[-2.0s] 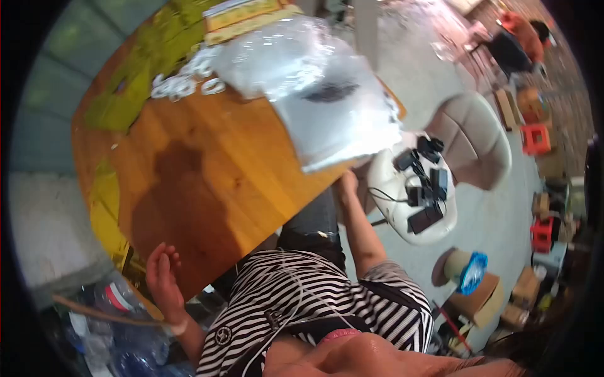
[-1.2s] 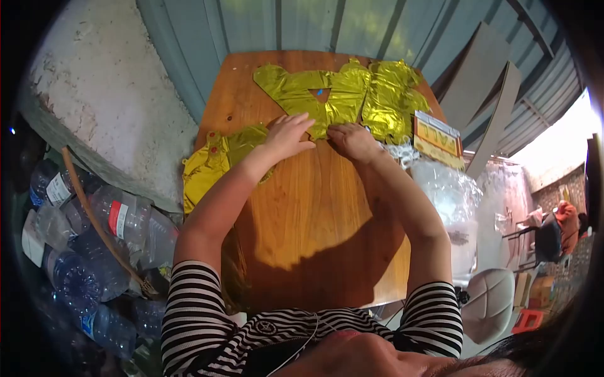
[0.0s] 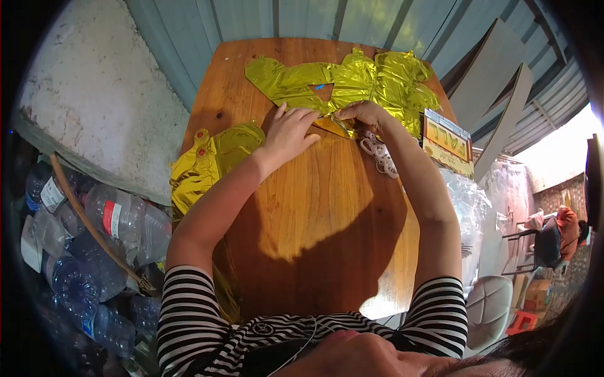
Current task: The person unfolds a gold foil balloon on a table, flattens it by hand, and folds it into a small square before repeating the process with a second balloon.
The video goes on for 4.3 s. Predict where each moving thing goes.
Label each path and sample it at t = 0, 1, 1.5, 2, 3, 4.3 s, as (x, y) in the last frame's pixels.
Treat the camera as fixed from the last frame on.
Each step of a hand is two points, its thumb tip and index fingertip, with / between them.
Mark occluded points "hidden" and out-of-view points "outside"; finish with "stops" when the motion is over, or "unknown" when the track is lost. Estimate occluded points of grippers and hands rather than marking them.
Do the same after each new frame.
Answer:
gold foil letter A balloon: (323, 104) (321, 102) (315, 91) (416, 14) (353, 207) (277, 264)
gold foil letter L balloon: (198, 170) (198, 170) (198, 170) (198, 170) (198, 170) (217, 215)
left hand: (317, 134)/(310, 123) (344, 147)/(336, 137) (325, 128)/(317, 120) (327, 132)/(319, 119) (277, 183)/(286, 182) (196, 320)/(210, 320)
right hand: (333, 113)/(331, 112) (336, 105)/(334, 110) (342, 88)/(343, 83) outside (337, 301)/(328, 293) (217, 314)/(222, 311)

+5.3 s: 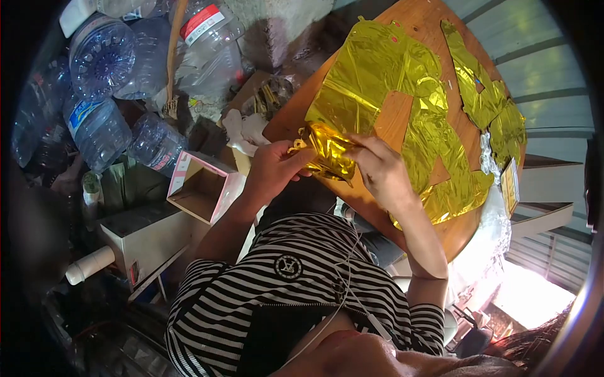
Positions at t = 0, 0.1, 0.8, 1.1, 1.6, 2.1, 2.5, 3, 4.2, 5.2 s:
gold foil letter L balloon: (351, 90) (351, 89) (354, 90) (354, 90) (354, 89) (355, 84) (356, 82) (355, 81) (356, 87) outside
left hand: (311, 151)/(309, 156) (312, 152)/(308, 157) (309, 158)/(302, 157) (307, 156)/(297, 163) (304, 150)/(299, 157) (305, 151)/(293, 129) (331, 138)/(333, 113) (324, 136)/(321, 128) (335, 161)/(328, 153) (362, 115)/(364, 93)
right hand: (360, 164)/(341, 152) (359, 162)/(346, 151) (339, 154)/(343, 153) (351, 147)/(362, 149) (360, 135)/(359, 134) (361, 144)/(364, 139) (356, 148)/(357, 142) (367, 142)/(362, 132) (372, 131)/(372, 129) unknown

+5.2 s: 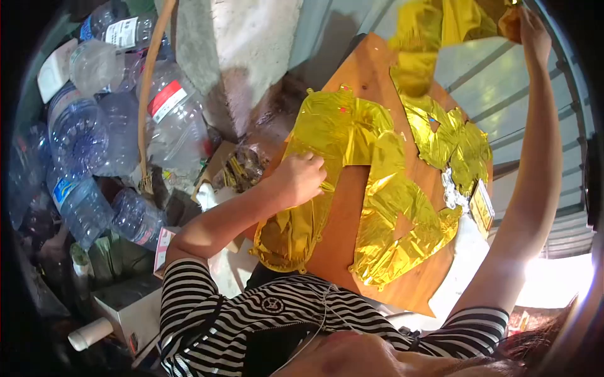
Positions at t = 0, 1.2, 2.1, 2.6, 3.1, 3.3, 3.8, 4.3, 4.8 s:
gold foil letter L balloon: (436, 26) (496, 156) (447, 207) (406, 222) stops
gold foil letter balloon: (470, 153) (470, 153) (470, 153) (470, 153) (470, 153) (470, 153) (470, 153) (479, 164) (480, 161)
left hand: (319, 195)/(318, 174) (468, 143)/(464, 136) (459, 152)/(466, 152) (382, 206)/(406, 198) (374, 209)/(395, 204) (377, 211)/(395, 204) (386, 219)/(403, 212) (425, 213)/(432, 203) (453, 192)/(458, 180)
right hand: (518, 5)/(520, 6) (556, 154)/(555, 149) (452, 279)/(459, 265) (380, 285)/(388, 273) (370, 295)/(374, 283) (369, 296)/(373, 288) (370, 297)/(375, 289) (461, 182)/(461, 181) (464, 175)/(466, 173)

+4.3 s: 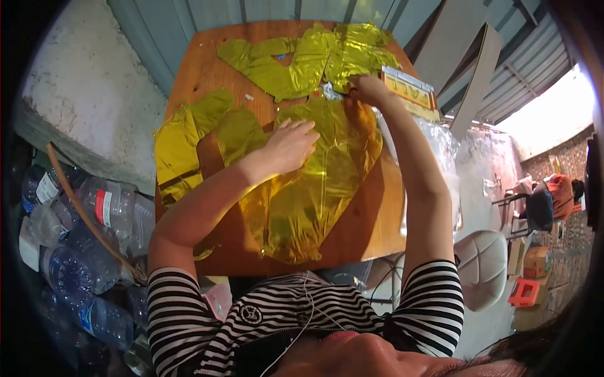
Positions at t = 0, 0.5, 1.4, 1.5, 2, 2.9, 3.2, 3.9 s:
gold foil letter balloon: (357, 55) (361, 50) (455, 8) (455, 9) (422, 150) (409, 178) (362, 196) (306, 177)
left hand: (309, 150)/(313, 134) (338, 104)/(339, 87) (353, 89)/(345, 85) (357, 89)/(347, 79) (396, 94)/(407, 116) (387, 220)/(383, 199) (329, 270)/(324, 257) (268, 258)/(258, 251)
right hand: (351, 87)/(353, 85) (352, 77)/(357, 72) outside outside (401, 215)/(400, 200) (439, 109)/(424, 103) (383, 92)/(385, 95) (299, 92)/(304, 84)

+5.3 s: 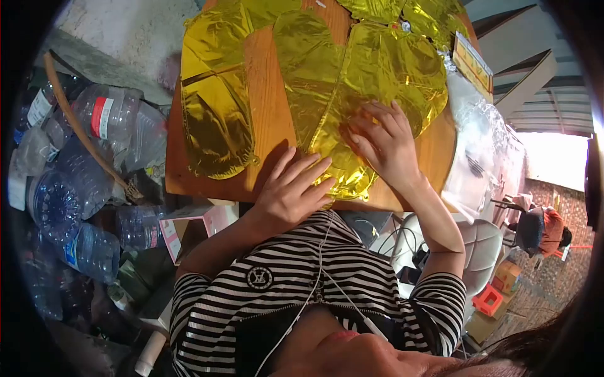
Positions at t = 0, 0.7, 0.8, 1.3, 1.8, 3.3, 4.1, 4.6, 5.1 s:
gold foil letter A balloon: (311, 80) (308, 99) (308, 100) (308, 99) (307, 90) (324, 104) (308, 67) (333, 69) (368, 61)
gold foil letter balloon: (377, 90) (368, 124) stops
left hand: (325, 201)/(330, 180) (305, 218)/(309, 207) (303, 205)/(304, 193) (304, 193)/(305, 180) (339, 180)/(346, 156) (343, 174)/(344, 144) (301, 62)/(289, 48) (336, 71)/(333, 52) (370, 84)/(368, 70)
right hand: (358, 134)/(360, 117) (299, 69)/(270, 70) (296, 70)/(269, 71) (298, 69)/(267, 69) (294, 62)/(276, 64) (330, 65)/(331, 64) (349, 115)/(356, 92) (350, 117)/(358, 94) (353, 117)/(360, 98)

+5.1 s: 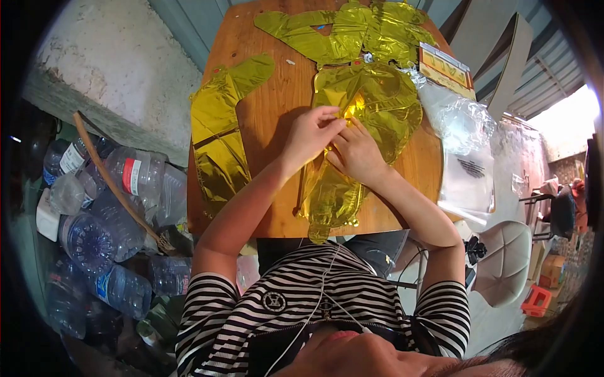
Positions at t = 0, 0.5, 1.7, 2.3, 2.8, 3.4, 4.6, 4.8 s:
gold foil letter A balloon: (335, 102) (331, 112) (333, 124) (329, 129) stops
left hand: (335, 122)/(333, 110) (306, 111)/(311, 98) (332, 131)/(329, 113) (305, 150)/(309, 129) (307, 179)/(315, 150) (304, 179)/(315, 149) (340, 137)/(348, 113) (341, 137)/(349, 113)
right hand: (329, 154)/(332, 136) (336, 149)/(340, 137) (324, 206)/(309, 197) (334, 207)/(327, 194) (329, 209)/(322, 185) (310, 225)/(303, 204) (314, 225)/(309, 209) (332, 207)/(331, 191)

